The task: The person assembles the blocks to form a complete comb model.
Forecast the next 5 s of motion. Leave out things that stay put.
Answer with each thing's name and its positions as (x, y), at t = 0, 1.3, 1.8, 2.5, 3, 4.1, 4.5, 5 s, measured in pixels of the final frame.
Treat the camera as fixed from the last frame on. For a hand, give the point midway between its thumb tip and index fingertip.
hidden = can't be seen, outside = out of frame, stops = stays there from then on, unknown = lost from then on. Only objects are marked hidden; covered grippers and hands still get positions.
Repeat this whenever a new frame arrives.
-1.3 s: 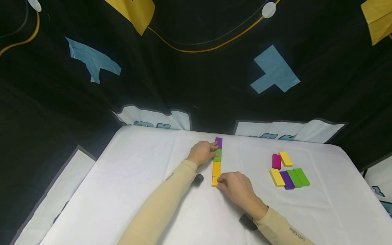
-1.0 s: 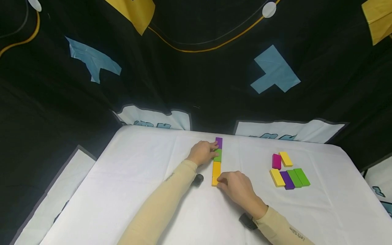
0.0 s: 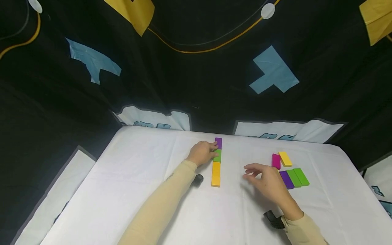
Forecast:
light yellow rectangular block: (276, 177) (276, 177) (276, 177) (272, 179) (272, 178) (251, 182) (243, 184) (236, 186)
right hand: (239, 172) (271, 174) (269, 176) (263, 179) (264, 178) (244, 182) (236, 184) (229, 187)

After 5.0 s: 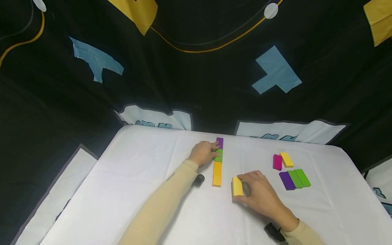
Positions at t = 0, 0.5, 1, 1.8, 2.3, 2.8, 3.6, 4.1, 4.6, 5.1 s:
light yellow rectangular block: (238, 186) (232, 190) (225, 193) (217, 195) stops
right hand: (230, 187) (224, 191) (218, 194) (210, 196) (209, 197) (211, 197) (213, 196) (212, 195) (215, 192) (246, 176)

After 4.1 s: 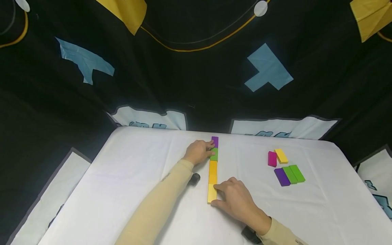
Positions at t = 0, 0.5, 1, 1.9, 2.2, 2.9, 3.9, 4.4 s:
purple rectangular block: (282, 177) (282, 177) (282, 177) (282, 177) (282, 177) (281, 177) (276, 176) (274, 173)
right hand: (208, 195) (211, 192) (241, 174) (275, 170) (277, 171) (273, 177) (267, 175) (266, 172)

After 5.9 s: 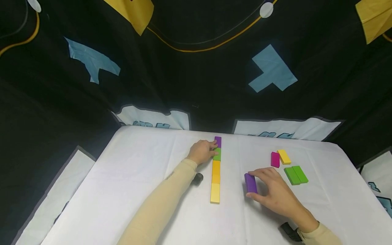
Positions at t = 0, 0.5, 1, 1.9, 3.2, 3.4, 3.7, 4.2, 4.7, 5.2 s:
purple rectangular block: (251, 184) (241, 189) (230, 198) (217, 213) stops
right hand: (242, 184) (232, 189) (222, 197) (209, 212) (211, 216) (211, 219) (211, 216) (210, 215) (210, 215) (215, 206)

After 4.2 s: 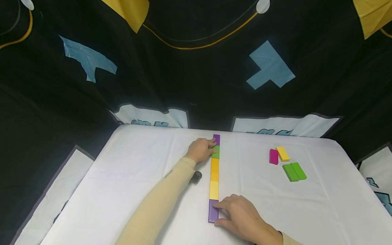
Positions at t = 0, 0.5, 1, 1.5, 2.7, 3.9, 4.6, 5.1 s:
magenta rectangular block: (274, 157) (274, 157) (274, 157) (274, 157) (274, 157) (269, 155) (267, 154) (262, 149)
right hand: (209, 212) (209, 213) (214, 203) (244, 172) (264, 151) (262, 152) (262, 153) (257, 149)

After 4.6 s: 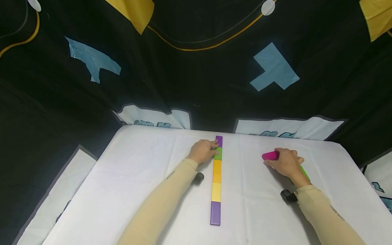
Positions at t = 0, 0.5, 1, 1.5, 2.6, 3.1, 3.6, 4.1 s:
magenta rectangular block: (270, 156) (265, 151) (254, 147) (246, 144) (235, 140) stops
right hand: (265, 155) (259, 151) (250, 147) (242, 144) (231, 141) stops

